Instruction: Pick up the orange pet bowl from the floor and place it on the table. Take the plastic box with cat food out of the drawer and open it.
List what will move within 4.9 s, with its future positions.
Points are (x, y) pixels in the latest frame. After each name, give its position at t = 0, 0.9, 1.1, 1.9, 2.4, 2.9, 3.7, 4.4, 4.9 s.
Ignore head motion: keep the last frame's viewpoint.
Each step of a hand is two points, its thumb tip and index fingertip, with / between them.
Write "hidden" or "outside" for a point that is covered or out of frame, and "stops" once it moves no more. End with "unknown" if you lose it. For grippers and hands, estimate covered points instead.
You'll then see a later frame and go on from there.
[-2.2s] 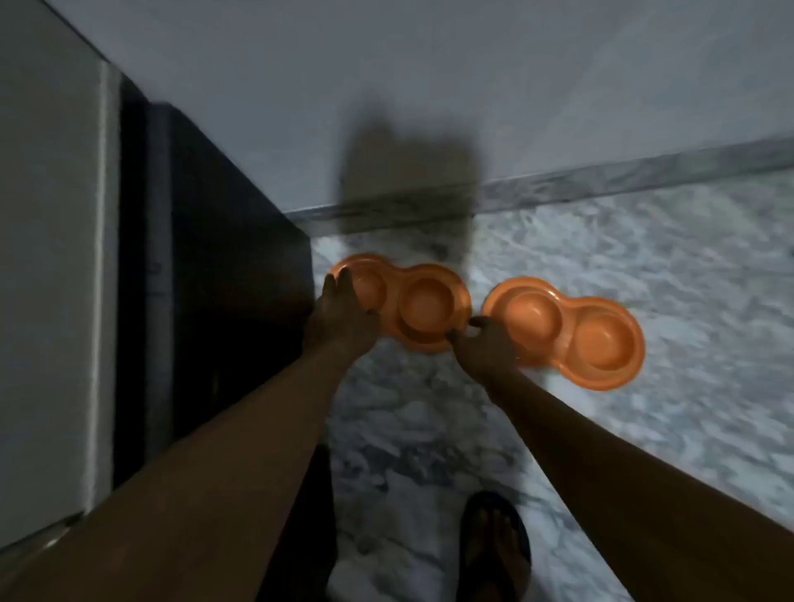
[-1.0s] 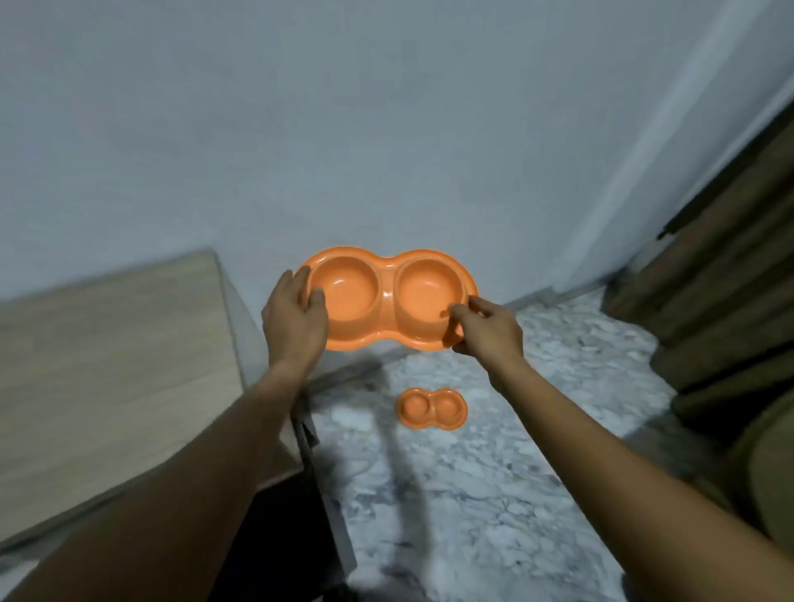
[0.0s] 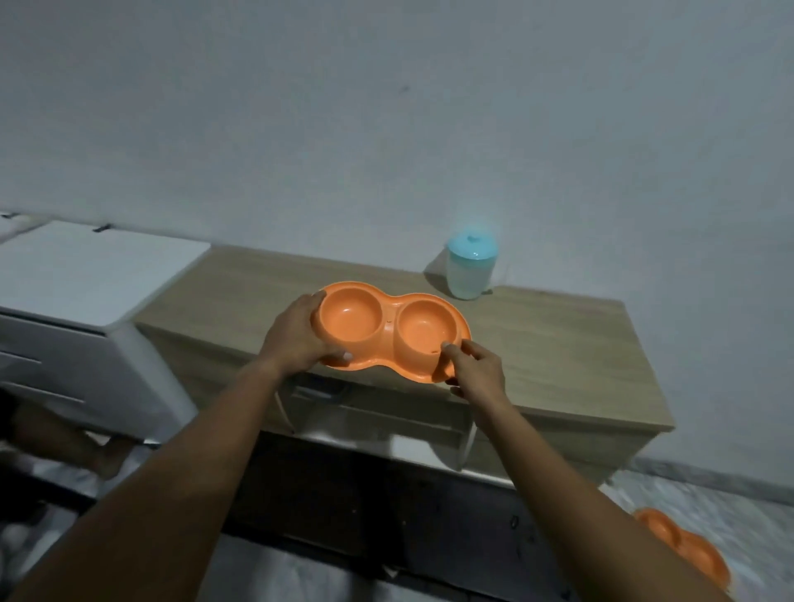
orange double pet bowl: (390, 330) (396, 314) (389, 317) stops
clear plastic cat food box: (319, 389) (319, 389) (319, 389) (319, 389) (310, 392) (295, 393) (291, 295) (300, 295) (306, 287)
clear box lid with blue seal: hidden hidden hidden (306, 381) (310, 387) (292, 386) (286, 285) (294, 280) (298, 270)
left hand: (354, 357)/(335, 296) (371, 322)/(359, 295) (364, 322)/(352, 296) (294, 397)/(288, 382) (299, 390)/(296, 394) (271, 382)/(275, 387) (273, 286)/(274, 292) (285, 283)/(282, 286) (307, 265)/(308, 269)
right hand: (442, 340)/(459, 338) (427, 315)/(438, 321) (424, 318)/(434, 326) (328, 401)/(331, 402) (336, 399)/(330, 402) (320, 406)/(314, 402) (317, 290)/(313, 298) (319, 286)/(323, 292) (299, 287)/(300, 292)

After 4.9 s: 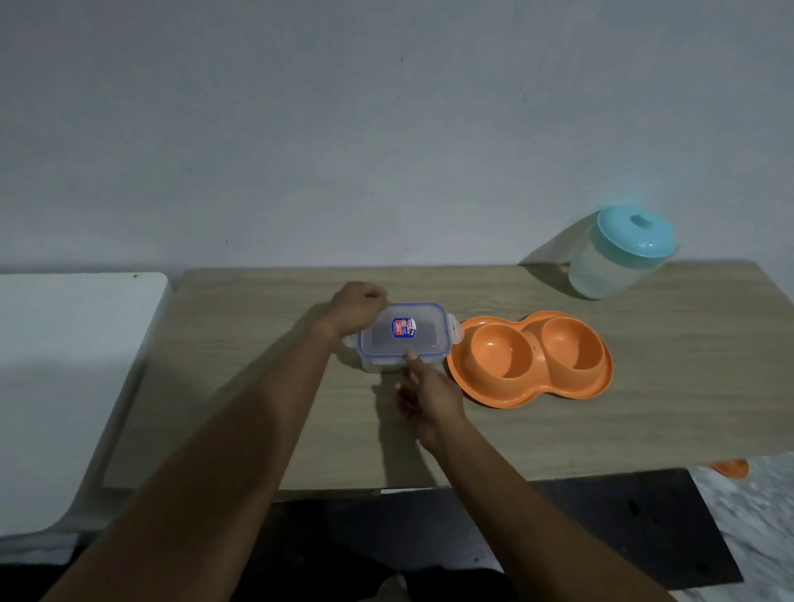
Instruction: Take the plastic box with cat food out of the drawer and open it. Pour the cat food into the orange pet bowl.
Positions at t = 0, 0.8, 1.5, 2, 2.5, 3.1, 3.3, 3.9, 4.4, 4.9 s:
clear plastic cat food box: (403, 343) (404, 332) (404, 336) (408, 332) (483, 331) (588, 317) (594, 316) (587, 315) stops
clear box lid with blue seal: (403, 329) (404, 318) (400, 420) (400, 423) stops
left hand: (389, 302)/(390, 307) (408, 284)/(385, 297) (389, 442)/(390, 429) (376, 343)/(378, 334) (432, 336)/(438, 333) (532, 413)/(477, 343) (522, 406)/(474, 342) (514, 402)/(468, 343) stops
right hand: (405, 354)/(404, 358) (403, 341)/(409, 357) (437, 403)/(431, 401) (438, 405)/(459, 390) (525, 326)/(505, 332) (620, 319)/(628, 299) (617, 319)/(630, 288) (596, 316)/(614, 274) stops

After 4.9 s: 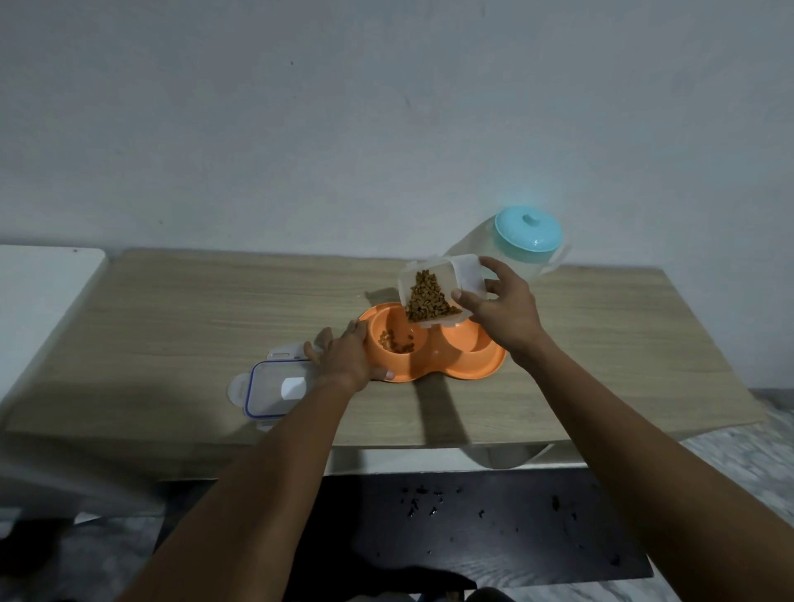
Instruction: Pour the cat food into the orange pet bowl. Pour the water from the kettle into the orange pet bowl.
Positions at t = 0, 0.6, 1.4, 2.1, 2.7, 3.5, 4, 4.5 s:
orange double pet bowl: (434, 345) (432, 345) (431, 345) (431, 343) (429, 341) (428, 341) (466, 342) (468, 342)
clear plastic cat food box: (440, 290) (441, 290) (445, 293) (436, 279) (381, 265) (378, 271) stops
left hand: (397, 375)/(366, 321) (397, 374)/(367, 322) (397, 372)/(367, 320) (399, 373)/(368, 318) (394, 366)/(364, 310) (404, 372)/(374, 321) (471, 362)/(423, 308) (472, 362)/(426, 308)
right hand: (449, 292)/(477, 258) (450, 287)/(478, 256) (455, 292)/(481, 260) (468, 277)/(469, 279) (408, 259)/(412, 265) (491, 322)/(494, 314) (529, 334)/(532, 332) (573, 219)/(576, 226)

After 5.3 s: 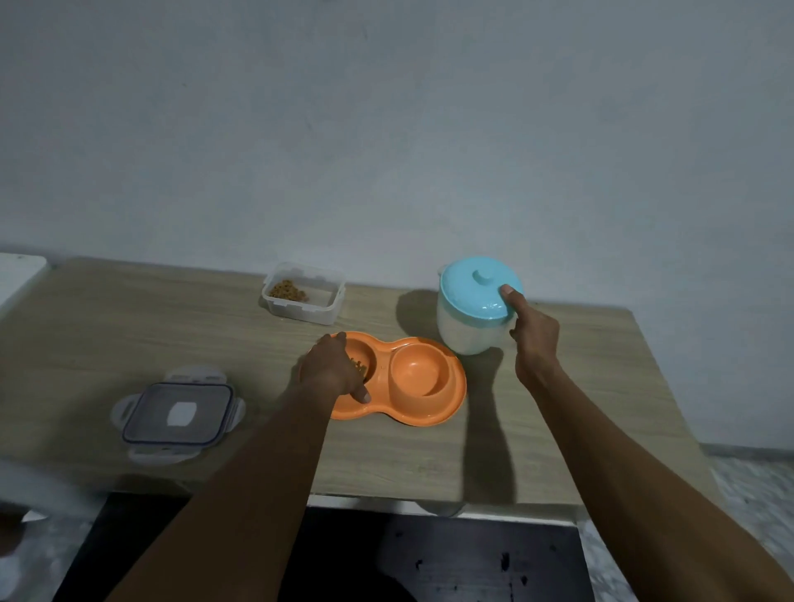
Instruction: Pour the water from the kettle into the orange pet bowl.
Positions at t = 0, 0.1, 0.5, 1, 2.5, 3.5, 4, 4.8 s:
water jug with blue lid: (476, 305) (483, 315) (488, 368) (492, 393) (502, 394) (501, 393) (505, 387) (432, 277)
right hand: (501, 291)/(499, 310) (510, 299)/(510, 327) (513, 346)/(528, 382) (506, 363)/(525, 401) (519, 363)/(536, 400) (519, 362)/(533, 393) (532, 358)/(543, 397) (456, 255)/(461, 282)

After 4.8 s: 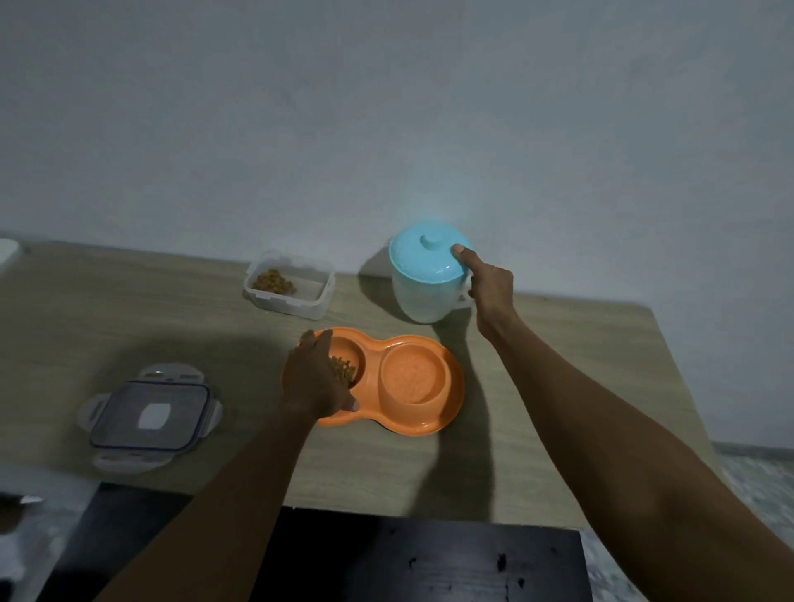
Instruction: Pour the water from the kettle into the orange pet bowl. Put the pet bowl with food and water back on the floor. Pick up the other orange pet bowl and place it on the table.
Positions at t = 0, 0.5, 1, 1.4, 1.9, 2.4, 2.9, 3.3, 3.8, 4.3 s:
orange double pet bowl: (375, 380) (374, 379) (374, 381) (477, 391) outside outside (669, 457) (569, 468) stops
left hand: (356, 407)/(322, 328) (331, 360)/(287, 337) (308, 368)/(297, 359) (406, 380)/(390, 365) outside outside (648, 452)/(651, 453) (553, 471)/(543, 462) (570, 472)/(557, 461) (638, 502)/(615, 486)
right hand: (456, 247)/(462, 277) (471, 331)/(469, 346) (443, 396)/(441, 406) (567, 416)/(569, 416) outside outside (719, 476)/(720, 473) (604, 476)/(601, 476) (610, 479)/(614, 475) (681, 532)/(695, 536)

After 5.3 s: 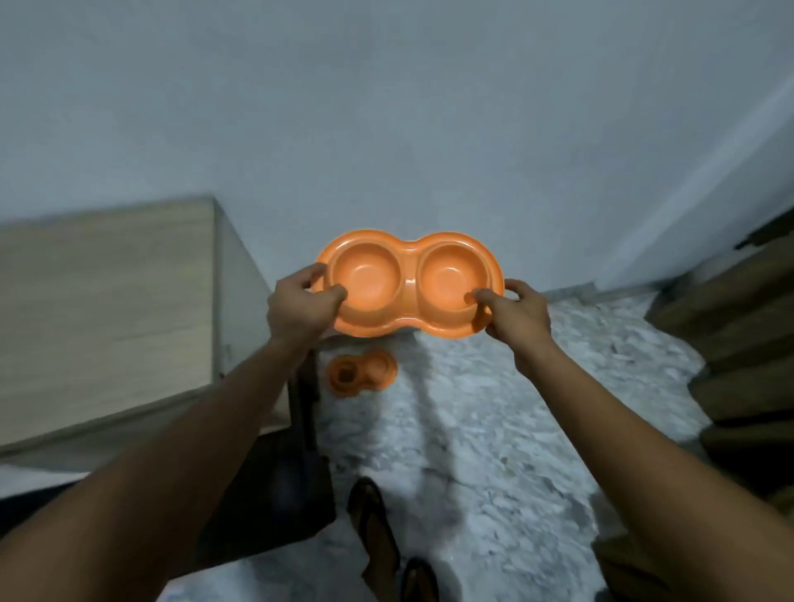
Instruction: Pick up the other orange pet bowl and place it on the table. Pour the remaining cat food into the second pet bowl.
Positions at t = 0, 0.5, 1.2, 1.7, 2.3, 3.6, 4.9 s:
orange double pet bowl: (409, 283) outside outside outside outside outside outside
left hand: (344, 288)/(328, 266) outside outside outside outside outside outside
right hand: (472, 289)/(491, 281) (81, 379)/(145, 337) outside outside outside outside outside

